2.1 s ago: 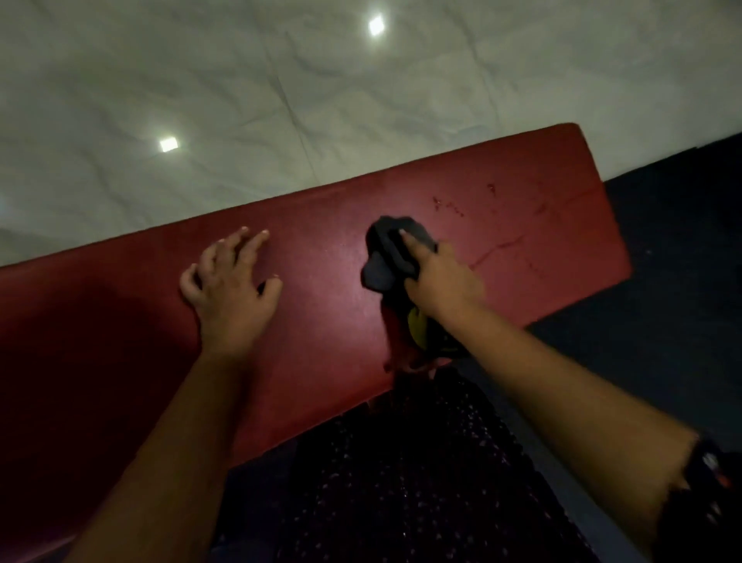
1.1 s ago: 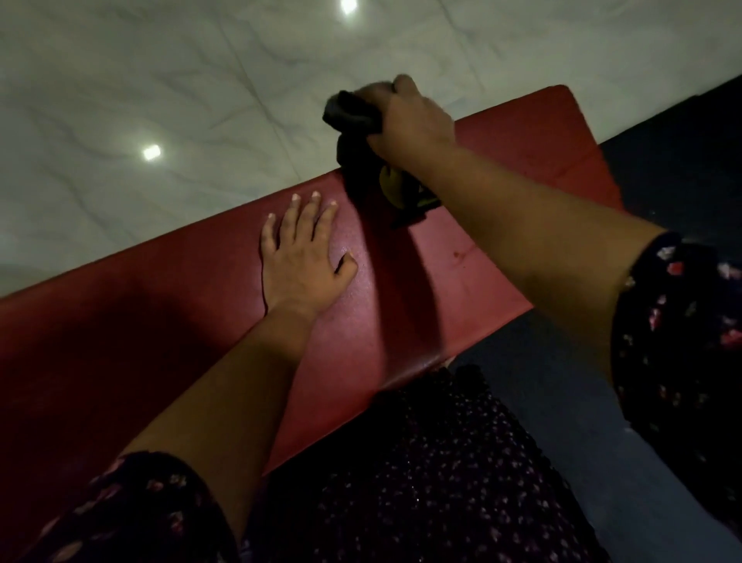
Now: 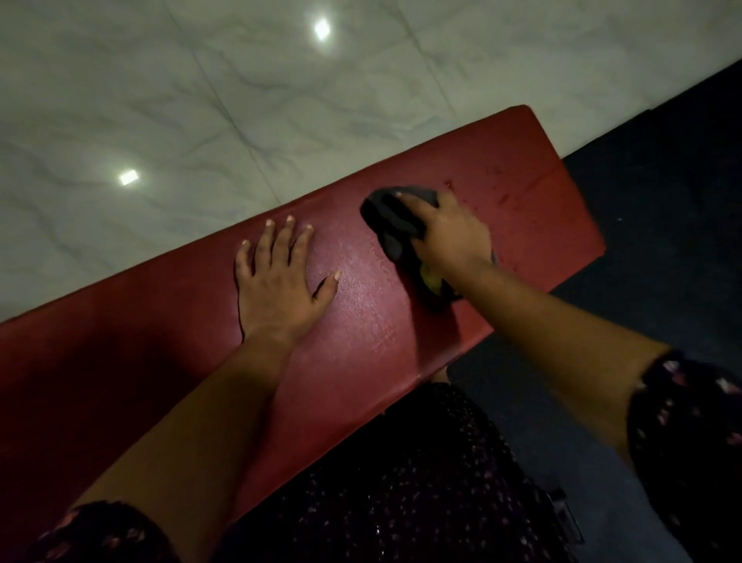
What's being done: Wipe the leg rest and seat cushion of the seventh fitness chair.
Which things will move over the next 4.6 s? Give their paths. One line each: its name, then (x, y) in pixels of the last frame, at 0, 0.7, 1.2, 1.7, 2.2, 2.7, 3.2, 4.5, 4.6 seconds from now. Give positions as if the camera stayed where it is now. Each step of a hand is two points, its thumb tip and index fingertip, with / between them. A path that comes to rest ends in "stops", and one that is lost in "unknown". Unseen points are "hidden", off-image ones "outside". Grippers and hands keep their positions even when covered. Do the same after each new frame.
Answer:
dark gray towel with yellow patches: (412, 238) (481, 295) (497, 292) (454, 182) (554, 312) (462, 142) (551, 267) (565, 238) (579, 271)
left hand: (330, 268)/(299, 225) (330, 268)/(299, 227) (398, 230)/(377, 189) (398, 231)/(375, 193) (455, 231)/(431, 159) (461, 225)/(423, 168) (457, 210)/(466, 189) (459, 201)/(442, 168) (460, 202)/(443, 168)
right hand: (413, 226)/(401, 186) (484, 301)/(475, 249) (502, 283)/(494, 235) (457, 175)/(445, 138) (556, 334)/(548, 279) (463, 133)/(449, 99) (557, 290)/(549, 236) (554, 251)/(562, 203) (575, 284)/(577, 238)

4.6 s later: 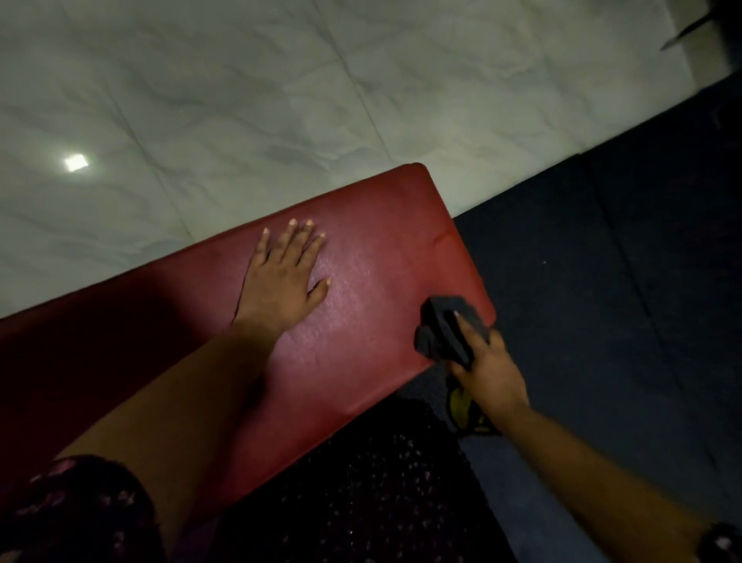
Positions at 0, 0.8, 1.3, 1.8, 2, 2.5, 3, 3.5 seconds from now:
dark gray towel with yellow patches: (456, 351) (403, 202) (480, 320) (482, 234) (450, 178) (478, 268) (507, 324) (449, 376)
left hand: (326, 276)/(314, 233) (317, 283)/(310, 241) (403, 258)/(398, 218) (405, 258)/(403, 220) (403, 259)/(403, 218) (402, 260)/(403, 220) (405, 259)/(406, 221) (411, 345)/(425, 316)
right hand: (450, 365)/(457, 315) (404, 190)/(402, 153) (477, 311)/(489, 277) (479, 221)/(499, 189) (440, 190)/(446, 147) (473, 254)/(461, 225) (494, 302)/(484, 273) (453, 355)/(483, 332)

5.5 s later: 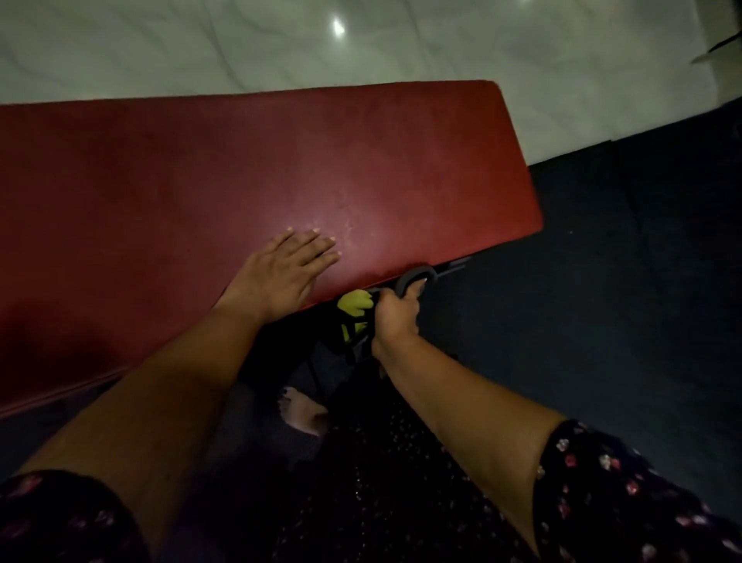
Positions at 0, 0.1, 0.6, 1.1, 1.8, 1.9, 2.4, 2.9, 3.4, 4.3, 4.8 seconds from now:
dark gray towel with yellow patches: (373, 311) (339, 321) (292, 336) (269, 346) (258, 327) (210, 343) (162, 346) (84, 366) outside outside outside
left hand: (310, 276)/(323, 254) (289, 276)/(304, 254) (201, 301)/(215, 268) (113, 320)/(123, 276) outside outside outside outside outside outside outside
right hand: (374, 289)/(410, 277) (341, 304)/(381, 292) (286, 323)/(337, 305) (257, 331)/(314, 311) (241, 374)/(225, 360) (180, 385)/(168, 372) (134, 398)/(142, 374) (71, 426)/(54, 408) outside outside outside

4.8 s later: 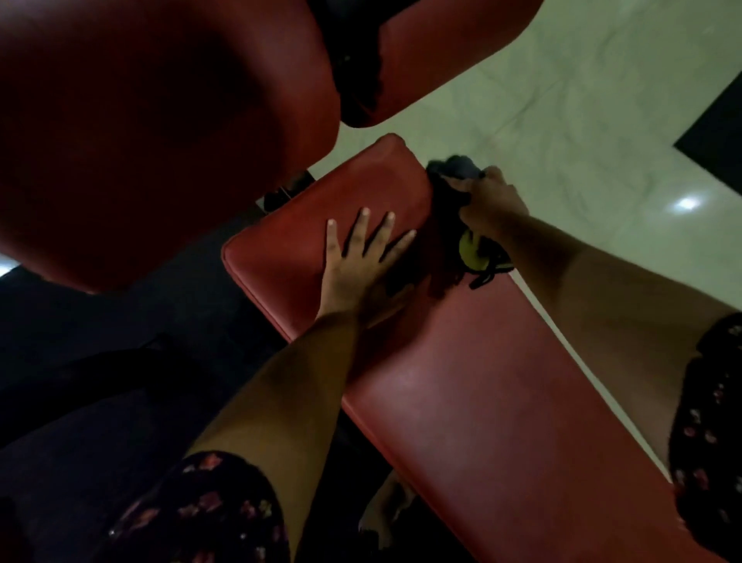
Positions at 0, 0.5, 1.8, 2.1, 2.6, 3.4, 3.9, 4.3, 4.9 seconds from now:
dark gray towel with yellow patches: (466, 221) (511, 270) (630, 447) (599, 407) (646, 450) outside outside outside outside
left hand: (409, 279)/(405, 228) (408, 282)/(403, 229) (452, 303)/(445, 268) (549, 383)/(558, 343) (543, 399)/(560, 359) (624, 454)/(619, 402) outside/(697, 503) outside outside
right hand: (467, 210)/(456, 180) (505, 252)/(496, 258) (627, 422)/(626, 401) (588, 386)/(586, 357) (619, 420)/(613, 403) (727, 558)/(724, 525) outside outside outside

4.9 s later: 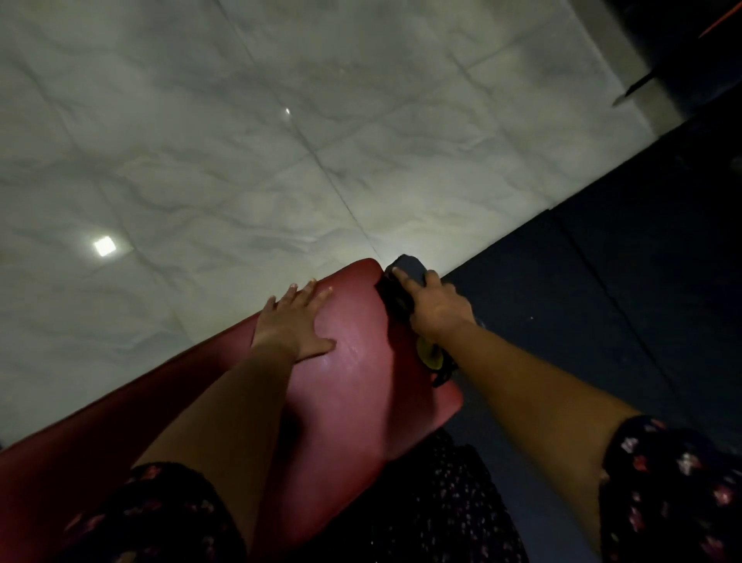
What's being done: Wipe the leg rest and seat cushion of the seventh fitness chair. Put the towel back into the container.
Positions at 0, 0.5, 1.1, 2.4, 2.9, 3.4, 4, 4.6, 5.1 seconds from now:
dark gray towel with yellow patches: (420, 316) (451, 382) hidden hidden hidden outside outside outside outside
left hand: (339, 334)/(327, 279) (270, 353)/(259, 259) unknown
right hand: (417, 317)/(401, 264) (454, 363)/(442, 303) unknown

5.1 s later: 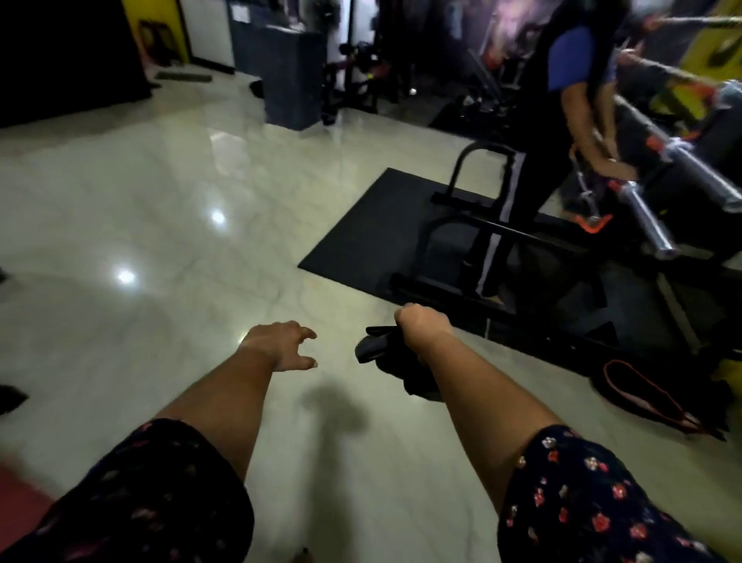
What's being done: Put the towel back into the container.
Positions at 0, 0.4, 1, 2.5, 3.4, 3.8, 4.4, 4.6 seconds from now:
dark gray towel with yellow patches: (400, 358) (290, 278) (194, 194) outside outside outside outside outside
left hand: (318, 361)/(316, 331) (227, 297)/(224, 279) (132, 204)/(120, 193) outside outside outside outside outside
right hand: (408, 320)/(404, 321) (296, 249)/(293, 249) (192, 179)/(192, 178) outside outside outside outside outside

